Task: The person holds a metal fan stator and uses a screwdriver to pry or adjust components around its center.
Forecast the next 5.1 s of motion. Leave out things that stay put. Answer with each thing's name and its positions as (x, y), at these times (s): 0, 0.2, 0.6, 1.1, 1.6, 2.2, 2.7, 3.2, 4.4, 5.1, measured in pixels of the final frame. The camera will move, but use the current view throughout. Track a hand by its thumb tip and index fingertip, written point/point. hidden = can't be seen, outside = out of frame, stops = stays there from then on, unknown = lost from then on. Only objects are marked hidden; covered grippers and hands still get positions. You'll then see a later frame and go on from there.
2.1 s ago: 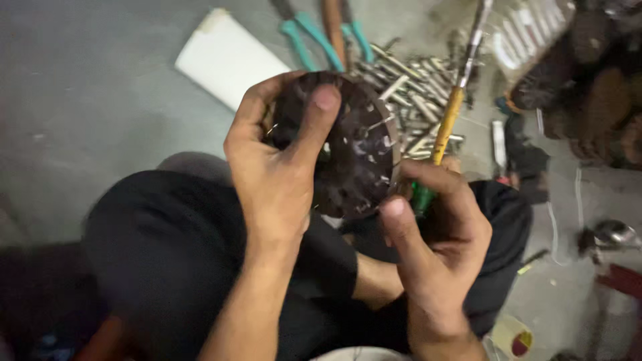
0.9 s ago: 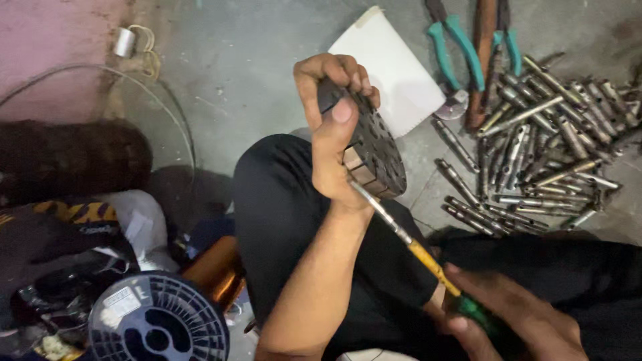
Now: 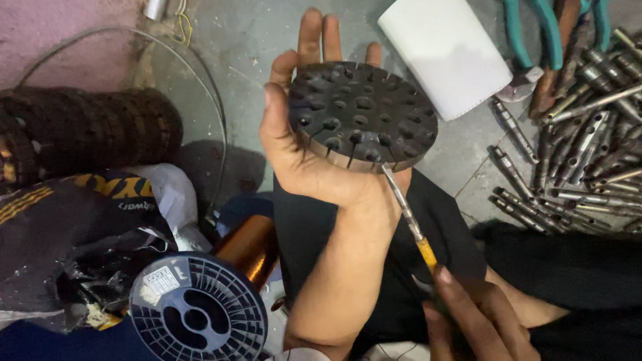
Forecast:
round slotted metal stator: (363, 113) (362, 106) (366, 112) (367, 112) (365, 114) (368, 113) (361, 113) (362, 111) (370, 105) (394, 118)
green and yellow screwdriver: (427, 253) (432, 254) (442, 277) (439, 280) (436, 281) (434, 285) (435, 288) (447, 296) (453, 283) (555, 238)
left hand: (272, 105)/(300, 73) (280, 102)/(313, 93) (303, 118)/(315, 111) (302, 124)/(316, 114) (305, 125)/(315, 116) (315, 132)/(313, 113) (321, 139)/(303, 116) (355, 155)/(304, 127) (392, 144)/(332, 99) (391, 151)/(358, 141)
right hand: (428, 304)/(443, 272) (434, 309)/(448, 277) (460, 328)/(468, 299) (454, 331)/(464, 299) (453, 336)/(460, 302) (456, 335)/(458, 302) (465, 315)/(467, 302) (469, 348)/(464, 306) (473, 348)/(478, 298) (566, 324)/(552, 244)

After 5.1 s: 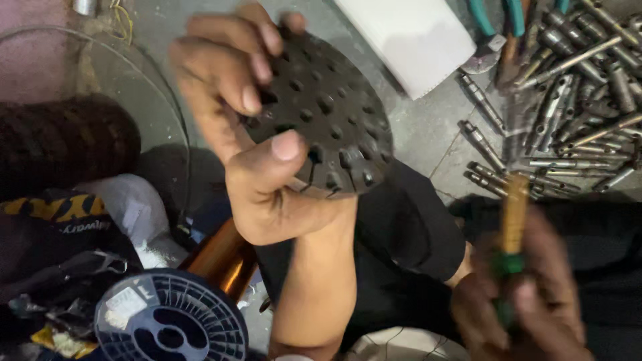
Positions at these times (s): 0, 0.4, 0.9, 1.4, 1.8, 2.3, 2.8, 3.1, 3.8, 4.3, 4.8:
round slotted metal stator: (319, 112) (328, 112) (319, 115) (474, 171) (517, 186) (504, 178) (511, 177) (516, 181) (510, 183) stops
green and yellow screwdriver: (515, 211) (485, 234) (428, 246) outside (630, 148) (619, 152) outside (636, 183) (598, 161) (596, 159) (626, 176)
left hand: (321, 149)/(283, 142) (281, 97)/(273, 84) (275, 99)/(264, 88) (494, 116)/(473, 108) (554, 142)/(546, 143) (535, 142)/(530, 136) (548, 139)/(544, 139) (545, 128)/(528, 130) (543, 133)/(533, 136) (544, 131)/(533, 133) (540, 130)/(530, 130)
right hand: (529, 296)/(513, 217) (485, 286)/(516, 250) (449, 289)/(459, 257) (507, 255)/(536, 226) (516, 225)/(541, 202) (511, 215)/(529, 197) (563, 209)/(568, 199) (531, 227)/(544, 215) (523, 231)/(537, 213) (518, 228)/(533, 210) (523, 226)/(547, 214)

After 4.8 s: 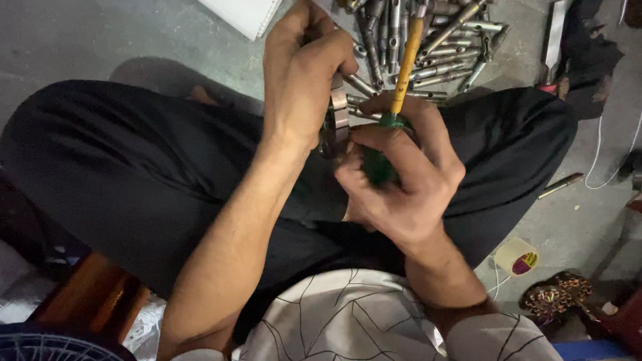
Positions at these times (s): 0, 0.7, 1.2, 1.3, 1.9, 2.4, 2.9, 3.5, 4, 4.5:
round slotted metal stator: (336, 112) (317, 99) (301, 88) (310, 83) (281, 37) outside outside outside outside (136, 33)
green and yellow screwdriver: (407, 65) (386, 60) (426, 57) (409, 42) (382, 107) (299, 175) (293, 184) (298, 178) (305, 150) (278, 174)
left hand: (341, 42)/(333, 45) (325, 43)/(312, 38) outside/(288, 16) outside/(304, 18) outside outside unknown
right hand: (350, 148)/(359, 128) (356, 144)/(362, 124) (342, 155)/(361, 116) (331, 149)/(349, 109) (387, 160)/(406, 100) (331, 218)/(317, 180) (318, 228)/(313, 190) (320, 221)/(304, 171) (317, 191)/(312, 148) (314, 193)/(276, 210)

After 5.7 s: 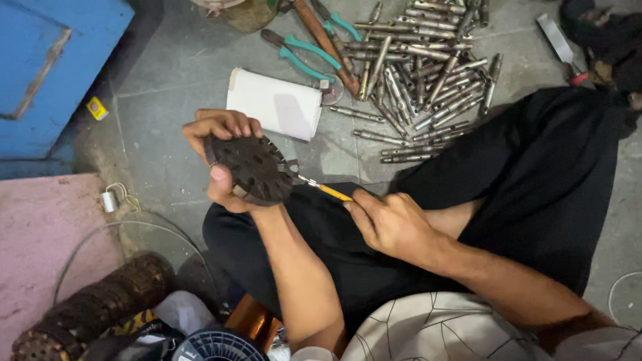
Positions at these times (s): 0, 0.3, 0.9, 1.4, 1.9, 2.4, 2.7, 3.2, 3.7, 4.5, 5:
round slotted metal stator: (251, 168) (236, 164) (221, 166) (219, 177) (255, 179) (250, 187) (244, 188) (251, 148) (262, 139) (252, 146) (257, 144)
green and yellow screwdriver: (336, 194) (328, 206) (334, 217) (335, 208) (337, 197) (351, 203) (337, 205) (333, 189) (335, 173) (334, 186) (335, 184)
left hand: (219, 169)/(225, 138) (170, 169)/(208, 136) (165, 172)/(207, 138) (152, 189)/(183, 153) (154, 213)/(203, 175) (130, 200)/(185, 185) (127, 194)/(181, 180) (198, 155)/(216, 88) (250, 167)/(235, 86) (210, 191)/(226, 91) (221, 183)/(239, 92)
right hand: (350, 209)/(360, 211) (344, 229)/(343, 229) (360, 242)/(342, 213) (361, 231)/(341, 203) (355, 220)/(340, 198) (372, 225)/(358, 203) (358, 228)/(342, 206) (356, 197)/(332, 218) (345, 187)/(351, 203) (349, 199)/(354, 226) (345, 198)/(355, 218)

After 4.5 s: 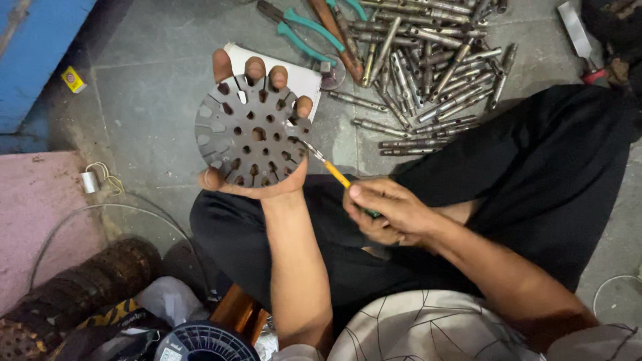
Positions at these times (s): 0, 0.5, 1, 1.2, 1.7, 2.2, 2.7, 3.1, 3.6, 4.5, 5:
round slotted metal stator: (253, 131) (257, 129) (265, 126) (268, 126) (257, 120) (259, 128) (265, 116) (259, 129) (295, 125) (267, 112) (294, 112)
green and yellow screwdriver: (338, 175) (339, 173) (337, 171) (339, 167) (336, 164) (338, 167) (337, 143) (333, 181) (347, 168) (316, 180) (325, 180)
left hand: (205, 180)/(224, 67) (218, 172)/(239, 69) (233, 162)/(244, 67) (243, 164)/(247, 67) (211, 151)/(228, 60) (218, 161)/(236, 72) (248, 137)/(230, 56) (218, 153)/(249, 77) (281, 127)/(289, 71) (223, 124)/(240, 49) (261, 123)/(282, 69)
right hand: (354, 189)/(357, 217) (349, 188)/(359, 209) (346, 186)/(359, 210) (346, 184)/(357, 202) (353, 182)/(343, 196) (357, 180)/(362, 202) (351, 162)/(361, 168) (351, 194)/(360, 227) (346, 190)/(356, 212) (309, 260)/(329, 250) (290, 230)/(310, 220)

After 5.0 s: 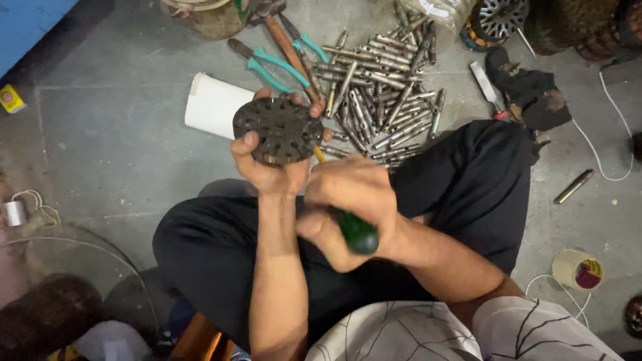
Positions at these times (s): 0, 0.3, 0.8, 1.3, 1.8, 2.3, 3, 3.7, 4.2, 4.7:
round slotted metal stator: (278, 130) (261, 154) (259, 141) (257, 138) (258, 140) (257, 141) (259, 140) (269, 137) (249, 149) (252, 143)
green and yellow screwdriver: (326, 168) (302, 140) (288, 201) (300, 195) (308, 186) (310, 187) (306, 196) (328, 197) (295, 221) (297, 219)
left hand: (248, 138)/(268, 94) (246, 134)/(272, 112) (193, 143)/(248, 99) (192, 138)/(250, 99) (198, 136)/(250, 107) (198, 136)/(250, 108) (207, 132)/(251, 102) (209, 128)/(269, 100) (205, 129)/(252, 107) (207, 127)/(243, 119)
right hand: (296, 212)/(311, 207) (245, 123)/(276, 137) (253, 294)/(272, 272) (273, 288)/(307, 270) (288, 261)/(328, 251) (299, 261)/(336, 251) (287, 272)/(324, 260) (326, 280)/(352, 261) (327, 300)/(338, 291) (308, 299)/(328, 290)

